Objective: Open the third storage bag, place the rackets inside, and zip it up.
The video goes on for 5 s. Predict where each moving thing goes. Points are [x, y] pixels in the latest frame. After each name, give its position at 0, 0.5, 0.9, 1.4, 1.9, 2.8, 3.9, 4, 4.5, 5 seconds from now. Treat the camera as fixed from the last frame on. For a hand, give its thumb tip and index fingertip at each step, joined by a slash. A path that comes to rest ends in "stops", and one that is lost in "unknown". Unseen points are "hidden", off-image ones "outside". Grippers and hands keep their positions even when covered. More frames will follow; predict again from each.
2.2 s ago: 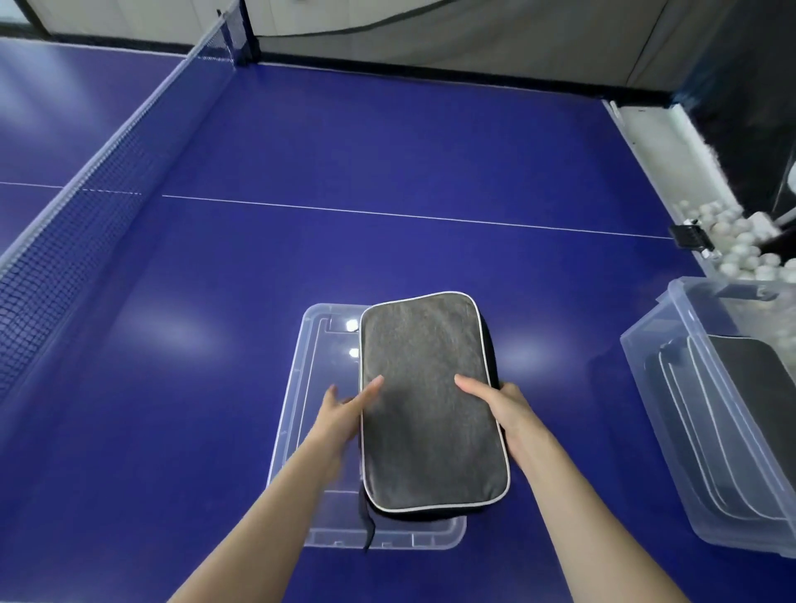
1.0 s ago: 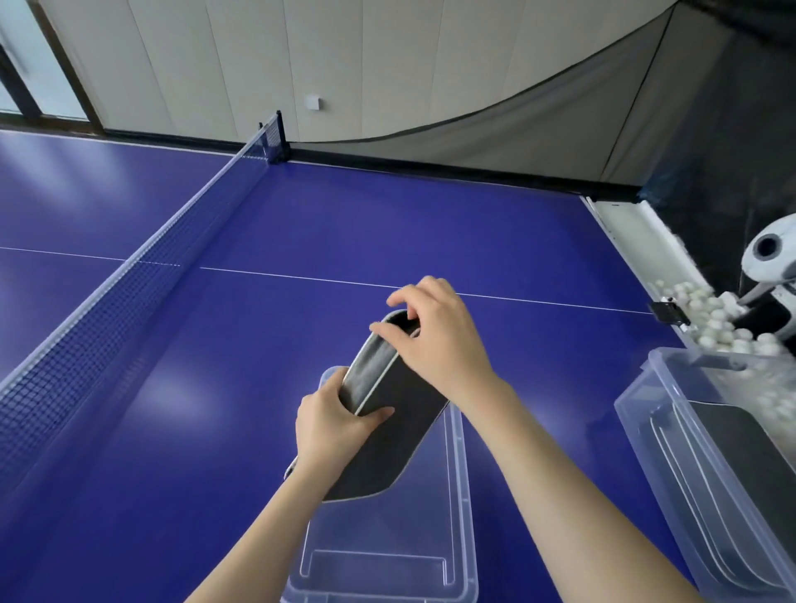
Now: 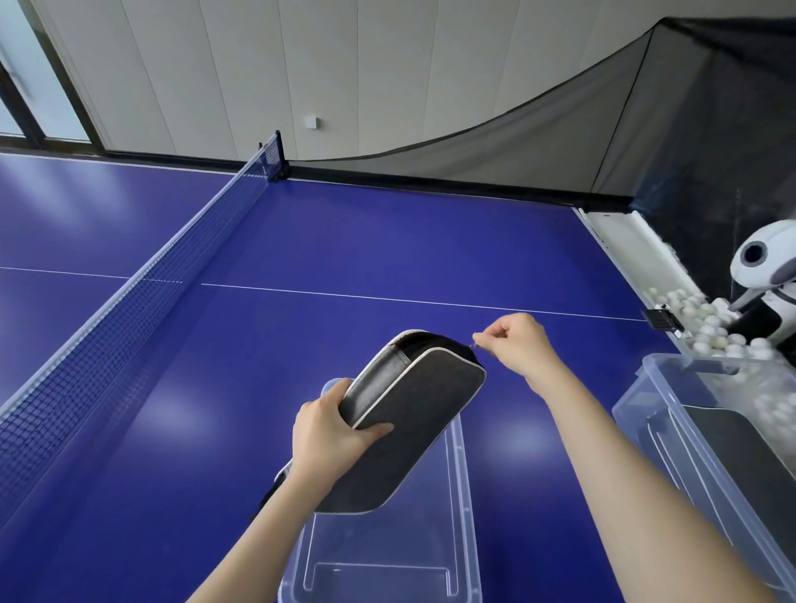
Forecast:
gray zippered racket bag with white piping: [392, 423] [388, 397] [304, 335] [312, 316] [317, 306] [317, 315] [593, 401] [640, 405] outside [776, 483]
left hand: [391, 423]/[363, 405] [369, 394]/[347, 372] [284, 349]/[294, 342] [285, 328]/[300, 324] [293, 316]/[312, 310] [295, 324]/[307, 321] [564, 344]/[541, 348] [614, 350]/[585, 355] outside/[759, 393] [759, 454]/[709, 430]
right hand: [473, 335]/[479, 346] [461, 374]/[468, 381] [436, 380]/[443, 396] [429, 344]/[428, 368] [396, 410]/[401, 427] [417, 377]/[422, 365] [650, 371]/[650, 374] [698, 376]/[694, 378] outside outside/[788, 456]

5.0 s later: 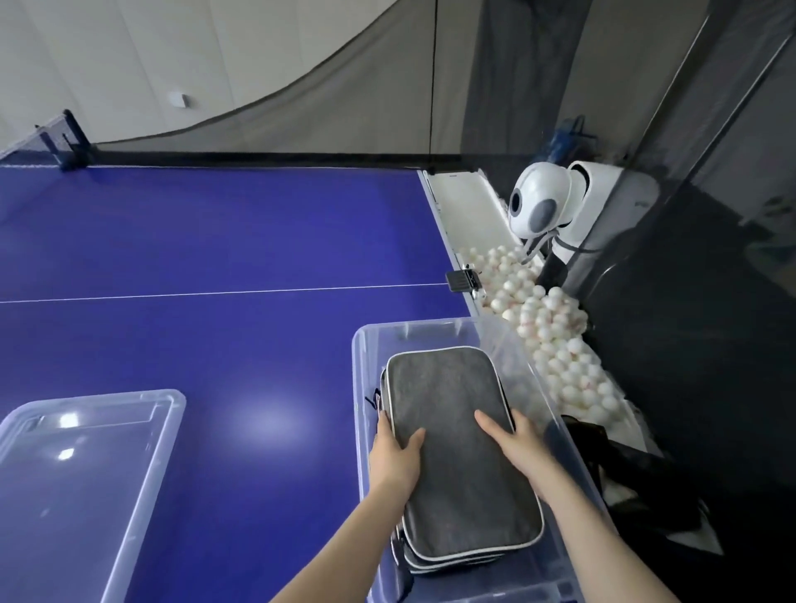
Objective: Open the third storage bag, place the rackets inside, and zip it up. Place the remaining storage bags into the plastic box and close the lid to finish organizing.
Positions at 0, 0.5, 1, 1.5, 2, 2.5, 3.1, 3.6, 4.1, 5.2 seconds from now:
gray zippered racket bag with white piping: [459, 450] [454, 457] [458, 457] [448, 433] stops
clear plastic box lid: [65, 497] [65, 497] [65, 497] [65, 497] [65, 497] [48, 533] [58, 525] [110, 421] [292, 418] [461, 447]
left hand: [421, 426]/[394, 404] [424, 444]/[390, 416] [432, 438]/[385, 409] [289, 389]/[264, 361] outside outside outside outside [152, 399]/[146, 422] [364, 437]/[360, 467]
right hand: [473, 414]/[482, 418] [469, 421]/[482, 424] [473, 421]/[498, 412] [391, 378]/[417, 348] [148, 432]/[181, 399] [105, 525]/[159, 491] [115, 526]/[166, 487] [190, 435]/[198, 405] [399, 427]/[404, 396] [571, 438]/[568, 406]

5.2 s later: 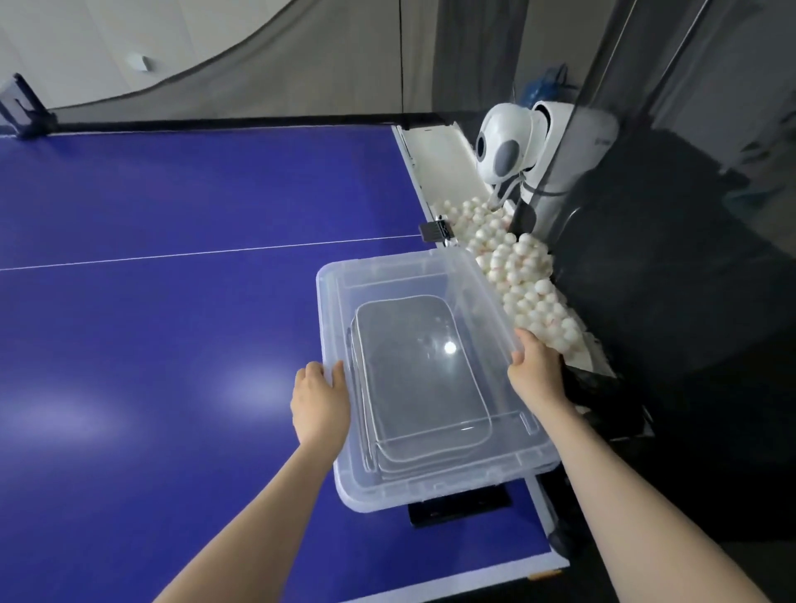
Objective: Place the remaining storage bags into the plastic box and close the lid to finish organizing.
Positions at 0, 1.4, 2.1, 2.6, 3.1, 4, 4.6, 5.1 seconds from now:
left hand: [331, 361]/[329, 387] [402, 431]/[384, 379] [404, 430]/[384, 380] [404, 430]/[384, 380] [387, 365]/[366, 328] [375, 311]/[358, 284] stops
right hand: [521, 354]/[521, 328] [458, 538]/[460, 461] [468, 501]/[472, 474] [466, 498]/[470, 473] [447, 367]/[450, 345] [375, 249]/[391, 258] [392, 267]/[389, 258] [391, 266]/[391, 256]

